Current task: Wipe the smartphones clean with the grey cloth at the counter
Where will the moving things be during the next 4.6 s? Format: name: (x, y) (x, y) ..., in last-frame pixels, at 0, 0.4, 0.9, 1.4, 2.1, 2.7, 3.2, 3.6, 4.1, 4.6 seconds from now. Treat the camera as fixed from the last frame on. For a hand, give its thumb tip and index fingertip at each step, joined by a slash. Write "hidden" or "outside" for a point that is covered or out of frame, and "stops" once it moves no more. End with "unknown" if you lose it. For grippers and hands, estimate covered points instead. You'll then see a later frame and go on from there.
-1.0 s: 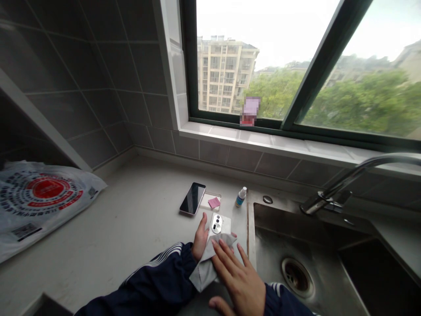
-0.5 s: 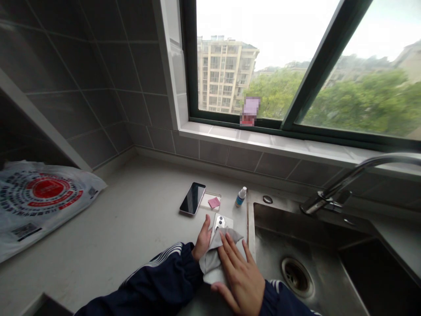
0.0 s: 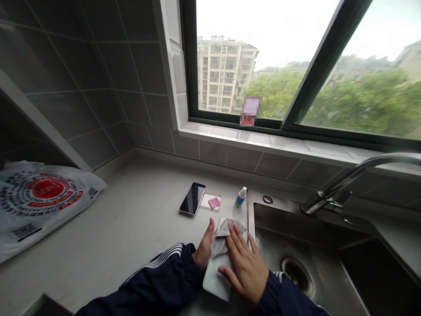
white smartphone: (220, 261) (221, 270) (219, 251) (215, 237) (220, 262) (218, 248) (219, 245) (216, 241) (219, 259) (220, 271)
grey cloth: (226, 236) (225, 235) (220, 250) (212, 262) (226, 235) (220, 255) (209, 268) (212, 263) (225, 243) (224, 239)
left hand: (216, 218)/(241, 222) (219, 223)/(237, 221) (210, 214)/(238, 228) (200, 209)/(232, 227) (215, 217)/(240, 220) (210, 211)/(238, 221) (205, 213)/(237, 231) (202, 212)/(233, 233) (213, 215)/(240, 222) (220, 224)/(241, 225)
right hand: (220, 266)/(227, 231) (223, 260)/(229, 227) (212, 294)/(211, 250) (207, 307)/(205, 262) (226, 256)/(232, 225) (209, 298)/(213, 250) (209, 296)/(203, 269) outside/(205, 269) (220, 274)/(227, 234) (225, 258)/(228, 227)

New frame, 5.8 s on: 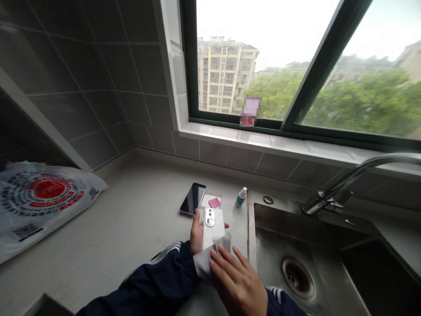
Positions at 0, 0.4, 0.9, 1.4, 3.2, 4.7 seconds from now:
white smartphone: (213, 234) (213, 235) (213, 235) (217, 236) hidden (210, 205)
black smartphone with pink edge: (193, 198) (193, 198) (193, 198) (193, 198) (195, 198) (222, 235)
grey cloth: (210, 255) (216, 251) (220, 266) (234, 263) hidden (248, 246)
left hand: (199, 209)/(226, 220) (198, 210)/(229, 224) (197, 209)/(225, 220) (207, 213)/(227, 223) (198, 199)/(187, 182) (213, 215)/(233, 221)
right hand: (216, 276)/(208, 264) (223, 268)/(214, 262) (229, 268)/(222, 267) (222, 262)/(229, 265) unknown

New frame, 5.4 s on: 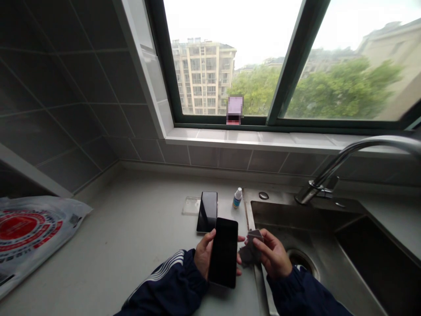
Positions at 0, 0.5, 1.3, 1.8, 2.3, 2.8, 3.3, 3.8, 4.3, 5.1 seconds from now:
grey cloth: (251, 248) (251, 246) (246, 239) (247, 236) (241, 237) (243, 244) (242, 250) (240, 251) (243, 238) (244, 243)
left hand: (215, 227)/(242, 240) (219, 231)/(244, 241) (218, 234)/(240, 250) (217, 238)/(240, 250) (223, 242)/(238, 249) (220, 246)/(237, 247) (222, 249)/(238, 243) (222, 246)/(236, 242) (219, 243)/(237, 236) (219, 241)/(236, 244)
right hand: (255, 240)/(255, 241) (261, 234)/(251, 230) (268, 235)/(254, 227) (269, 235)/(255, 223) (268, 240)/(252, 227) (260, 244)/(247, 227) (249, 257)/(241, 230) (249, 254)/(241, 230) (253, 248)/(248, 225) (250, 250)/(244, 228)

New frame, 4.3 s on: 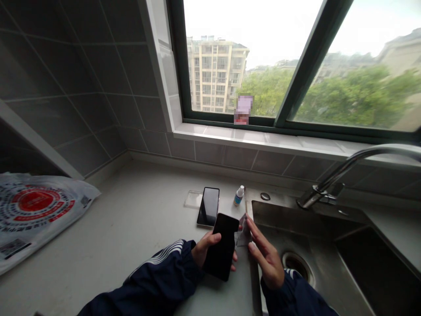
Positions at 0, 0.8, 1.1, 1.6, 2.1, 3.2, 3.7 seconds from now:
black smartphone with pink edge: (221, 247) (221, 248) (222, 256) (220, 251) (220, 251) (222, 256) (223, 257)
grey cloth: (242, 233) (243, 237) (245, 240) (242, 247) (245, 245) (251, 243) (253, 246)
left hand: (219, 234)/(236, 230) (219, 233)/(235, 237) (216, 234)/(239, 250) (214, 230)/(238, 240) (219, 231)/(240, 244) (220, 240)/(239, 252) (221, 243)/(236, 250)
right hand: (251, 243)/(248, 221) (248, 245)/(244, 223) (249, 242)/(244, 225) (247, 246)/(248, 246) (249, 242)/(255, 245) (252, 236)/(257, 241) (257, 232)/(263, 243)

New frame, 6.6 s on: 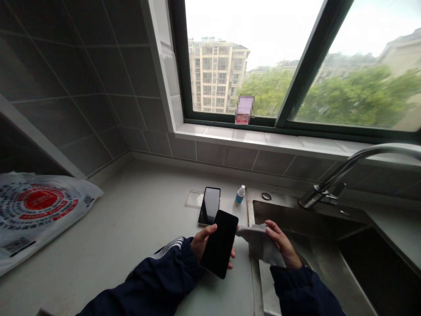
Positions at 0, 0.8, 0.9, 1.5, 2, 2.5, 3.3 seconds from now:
grey cloth: (261, 243) (223, 237) (223, 237) (220, 241) (217, 242) (215, 243) (216, 233)
left hand: (215, 224)/(238, 229) (210, 214)/(238, 227) (210, 213)/(238, 225) (209, 216)/(235, 220) (209, 217)/(236, 220) (205, 216)/(232, 216) (212, 223)/(224, 211)
right hand: (266, 227)/(265, 222) (215, 273)/(210, 236) (219, 270)/(210, 241) (212, 255)/(215, 225) unknown

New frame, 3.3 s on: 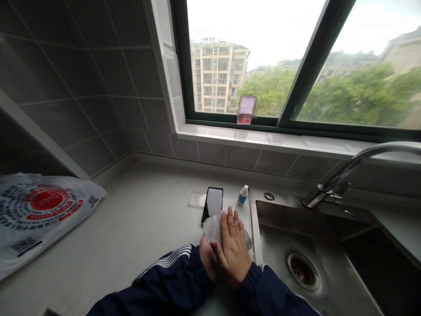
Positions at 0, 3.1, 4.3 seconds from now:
grey cloth: (220, 233) (221, 246) (217, 253)
left hand: (215, 223)/(227, 211) (215, 213)/(232, 205) (213, 216)/(232, 211)
right hand: (213, 240)/(226, 212) (216, 222)/(222, 202) (214, 224)/(224, 203)

